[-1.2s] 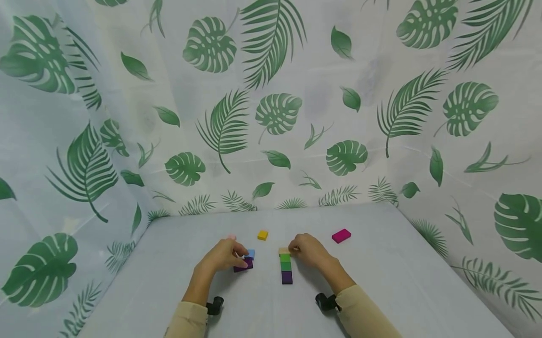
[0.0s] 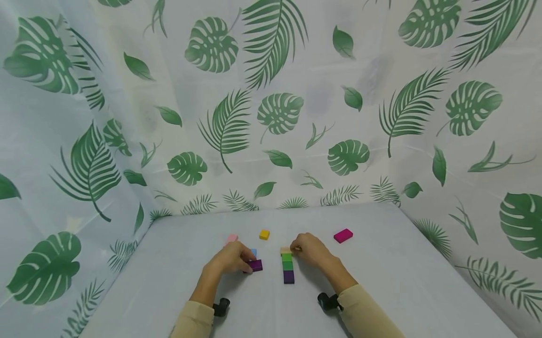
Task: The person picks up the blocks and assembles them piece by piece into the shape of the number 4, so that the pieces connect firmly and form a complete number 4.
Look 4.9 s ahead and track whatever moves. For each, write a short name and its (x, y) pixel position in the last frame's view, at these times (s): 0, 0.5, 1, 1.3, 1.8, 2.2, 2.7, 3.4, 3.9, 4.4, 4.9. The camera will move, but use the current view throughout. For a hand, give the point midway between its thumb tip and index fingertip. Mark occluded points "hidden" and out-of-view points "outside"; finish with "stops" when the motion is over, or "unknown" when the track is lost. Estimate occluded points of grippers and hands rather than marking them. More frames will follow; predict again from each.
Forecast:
long purple block: (253, 266) (261, 266) (263, 267) (264, 265) (266, 264) (269, 264) (268, 260) (269, 256) (268, 256) (270, 253) (272, 252)
left hand: (262, 266) (270, 266) (273, 265) (274, 264) (277, 263) (278, 263) (278, 259) (279, 255) (279, 254) stops

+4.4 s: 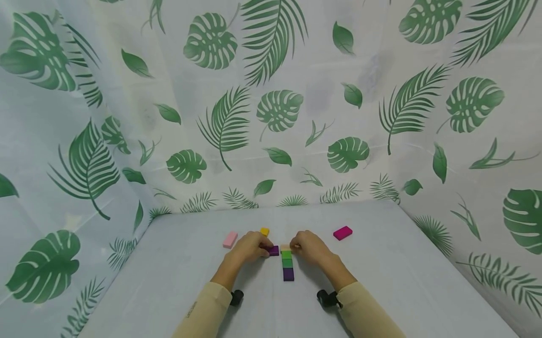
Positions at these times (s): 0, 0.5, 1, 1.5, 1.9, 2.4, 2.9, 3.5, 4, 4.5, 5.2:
left hand: (280, 250) (282, 249) (282, 250) (282, 249) (282, 250) (282, 250) (282, 250) (282, 247) (272, 239) (263, 240) (262, 247)

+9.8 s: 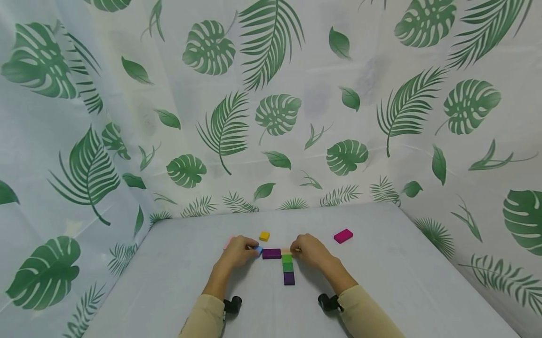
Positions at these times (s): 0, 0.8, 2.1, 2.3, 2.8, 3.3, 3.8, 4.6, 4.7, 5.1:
long light pink block: (229, 241) (229, 241) (229, 241) (232, 243) (233, 243) (243, 245) (249, 245) (254, 241) stops
left hand: (268, 248) (268, 248) (247, 237) (245, 239) (245, 242) (253, 244) (260, 242) (264, 240) stops

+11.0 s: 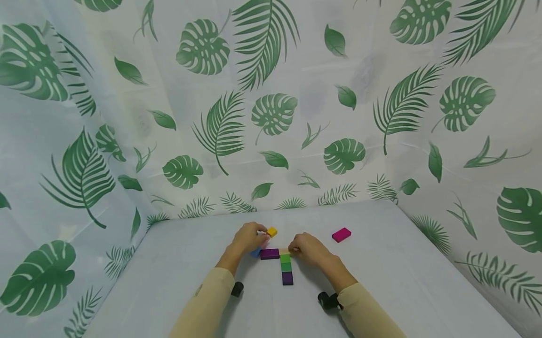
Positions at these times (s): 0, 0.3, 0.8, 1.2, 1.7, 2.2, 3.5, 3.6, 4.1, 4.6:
left hand: (277, 233) (278, 233) (283, 230) (286, 231) (285, 231) (283, 230) (281, 230) (281, 228) (277, 221) (279, 237)

